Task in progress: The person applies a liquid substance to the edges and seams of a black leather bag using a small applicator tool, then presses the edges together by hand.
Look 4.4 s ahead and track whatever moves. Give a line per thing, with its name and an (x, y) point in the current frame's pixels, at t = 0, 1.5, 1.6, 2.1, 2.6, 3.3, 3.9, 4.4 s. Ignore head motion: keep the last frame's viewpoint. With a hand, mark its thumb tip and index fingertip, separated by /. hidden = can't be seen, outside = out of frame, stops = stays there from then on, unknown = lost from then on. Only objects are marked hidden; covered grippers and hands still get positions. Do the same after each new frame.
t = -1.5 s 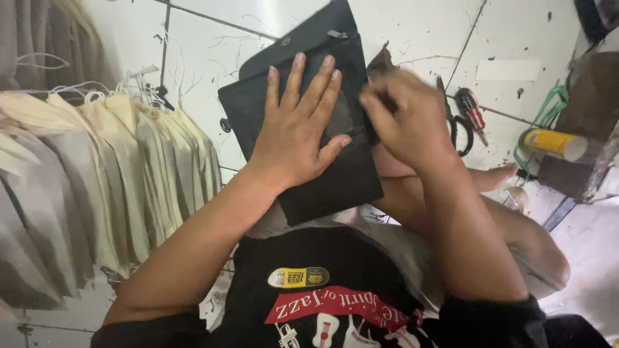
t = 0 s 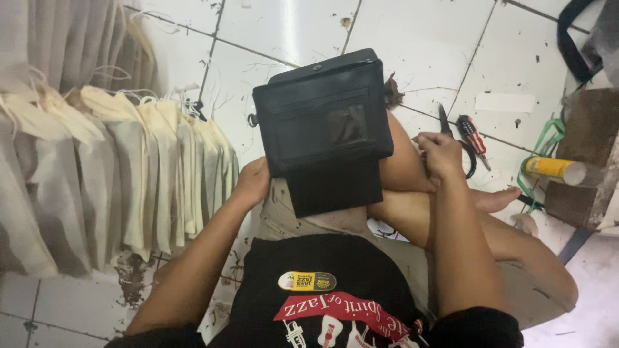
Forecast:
black leather bag: (324, 126) (346, 112) (332, 106) (321, 105) (320, 102) (349, 105) (363, 106) (341, 114)
small brown applicator lump: hidden hidden (394, 143) (370, 139) (363, 123) (423, 138) (415, 132) hidden
left hand: (274, 156)/(282, 164) (338, 99)/(334, 42) (361, 144)/(362, 82) (361, 159)/(364, 97) (361, 161)/(363, 97) (350, 149)/(357, 108) (296, 124)/(293, 118) (222, 173)/(222, 178)
right hand: (420, 140)/(422, 138) (398, 155)/(393, 144) (398, 150)/(398, 138) (372, 140)/(373, 141) (367, 130)/(366, 131) (426, 147)/(424, 131) (421, 128)/(423, 118) (389, 111)/(383, 109)

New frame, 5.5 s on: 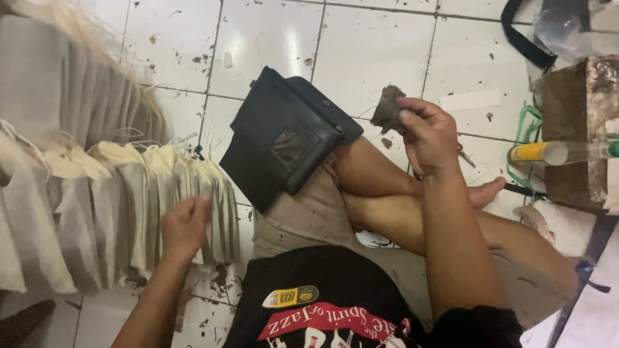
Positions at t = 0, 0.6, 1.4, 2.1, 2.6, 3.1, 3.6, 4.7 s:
crumpled brown applicator scrap: (389, 109) (375, 136) (382, 139) (394, 133) (393, 116) (370, 126) (318, 138) (321, 142)
left hand: (207, 205)/(208, 212) (375, 150)/(382, 109) (371, 124)/(379, 110) (384, 140)/(383, 119) (385, 139)/(386, 125) (301, 147)/(285, 96) (313, 170)/(305, 113) (316, 173)/(289, 110)
right hand: (400, 121)/(400, 106) (385, 146)/(390, 123) (406, 135)/(391, 130) (400, 140)/(407, 131) (398, 129)/(399, 118) (369, 136)/(367, 125) (328, 148)/(320, 143) (333, 159)/(324, 145)

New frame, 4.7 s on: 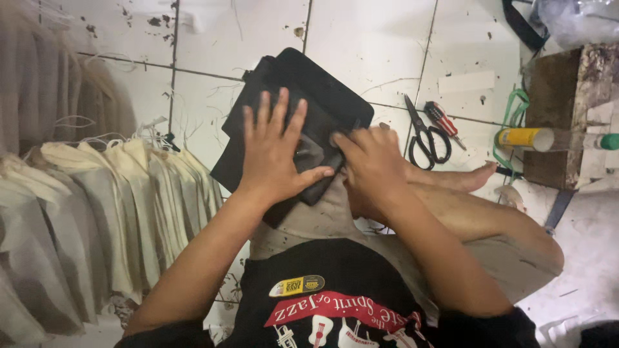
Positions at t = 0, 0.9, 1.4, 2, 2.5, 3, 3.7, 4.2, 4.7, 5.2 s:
black leather bag: (295, 126) (287, 125) (293, 144) (299, 150) (295, 154) (287, 150) (283, 150) (282, 159) (290, 154) (293, 157)
crumpled brown applicator scrap: (336, 140) (352, 155) (345, 145) (346, 175) (311, 118) (276, 190) (295, 107) (322, 126) (311, 133) (356, 111)
left hand: (330, 176)/(300, 104) (293, 141)/(246, 94) (243, 142)/(248, 151) (243, 150)/(245, 162) (254, 162)/(270, 158) (254, 159)/(277, 148) (259, 172)/(281, 159) (252, 181)/(277, 172) (246, 192)/(266, 177) (235, 201)/(253, 185)
right hand: (346, 158)/(336, 142) (363, 167)/(356, 158) (356, 158)/(348, 150) (354, 185)/(346, 175) (318, 140)/(311, 127) (289, 192)/(277, 188) (302, 126)/(295, 122) (333, 138)/(322, 132) (329, 141)/(317, 139) (367, 123)/(355, 119)

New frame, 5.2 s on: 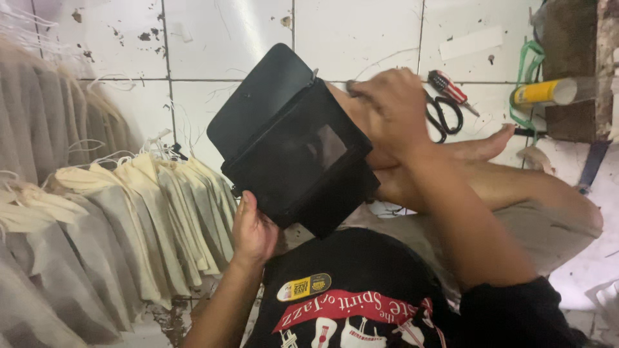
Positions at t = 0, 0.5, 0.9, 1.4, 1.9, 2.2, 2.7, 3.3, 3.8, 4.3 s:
black leather bag: (293, 145) (294, 145) (292, 149) (315, 151) (300, 136) (296, 137) (295, 135) (294, 136) (296, 134) (288, 147)
crumpled brown applicator scrap: (352, 88) (357, 149) (375, 197) (393, 160) (367, 115) (343, 136) (334, 178) (317, 127) (367, 48) hidden
left hand: (246, 198)/(261, 180) (244, 197)/(266, 181) (248, 206)/(267, 192) (315, 179)/(304, 139) (295, 149)/(298, 148) (282, 144)/(289, 149) (280, 142)/(287, 144) (287, 140)/(297, 134) (290, 145)/(291, 134) (255, 106)/(263, 100)
right hand: (366, 98)/(353, 97) (368, 160)/(358, 157) (381, 199)/(377, 193) (407, 173)/(400, 163) (370, 130)/(368, 122) (350, 153)/(341, 142) (339, 191)/(333, 187) (328, 133)/(321, 127) (360, 55)/(364, 48) (284, 96)/(281, 86)

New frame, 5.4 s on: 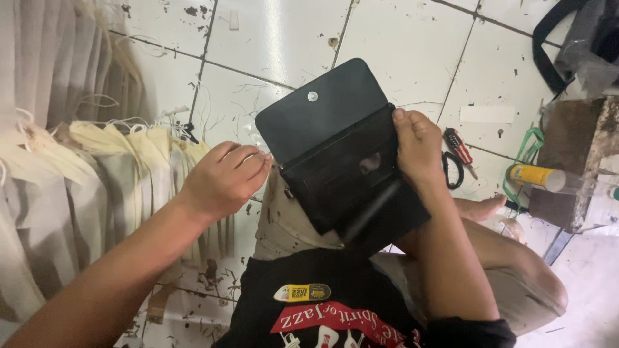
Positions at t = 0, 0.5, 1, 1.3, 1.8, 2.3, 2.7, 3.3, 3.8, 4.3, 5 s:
black leather bag: (340, 159) (360, 176) (379, 180) (363, 178) (349, 164) (352, 159) (348, 153) (351, 152) (336, 160) (339, 165) (343, 162)
left hand: (266, 168)/(267, 168) (274, 176)/(279, 159) (416, 196)/(420, 177) (409, 193)/(418, 175) (291, 190)/(273, 168) (256, 174)/(267, 160) (333, 187)/(325, 146) (324, 182)/(277, 142) (340, 184)/(307, 148) (358, 186)/(346, 180) (360, 187)/(346, 176)
right hand: (405, 119)/(396, 131) (412, 156)/(414, 150) (410, 190)/(415, 178) (399, 185)/(399, 168) (416, 150)/(399, 149) (400, 163)/(407, 147) (414, 181)/(397, 163) (411, 172)/(414, 159) (361, 182)/(360, 169) (370, 188)/(366, 174) (387, 179)/(384, 166)

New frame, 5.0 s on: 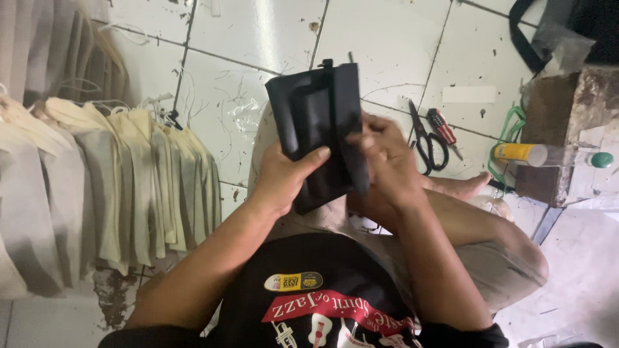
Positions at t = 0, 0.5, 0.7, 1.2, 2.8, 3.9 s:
black leather bag: (317, 133) (347, 157) (362, 152) (381, 184) hidden (396, 125)
left hand: (334, 156)/(321, 147) (322, 172)/(325, 139) (335, 169)/(342, 148) (352, 206)/(356, 183) unknown
right hand: (360, 147)/(358, 136) (379, 176)/(390, 142) (386, 165)/(404, 140) (418, 198)/(419, 186) (570, 227)/(606, 231) (413, 155)/(415, 139)

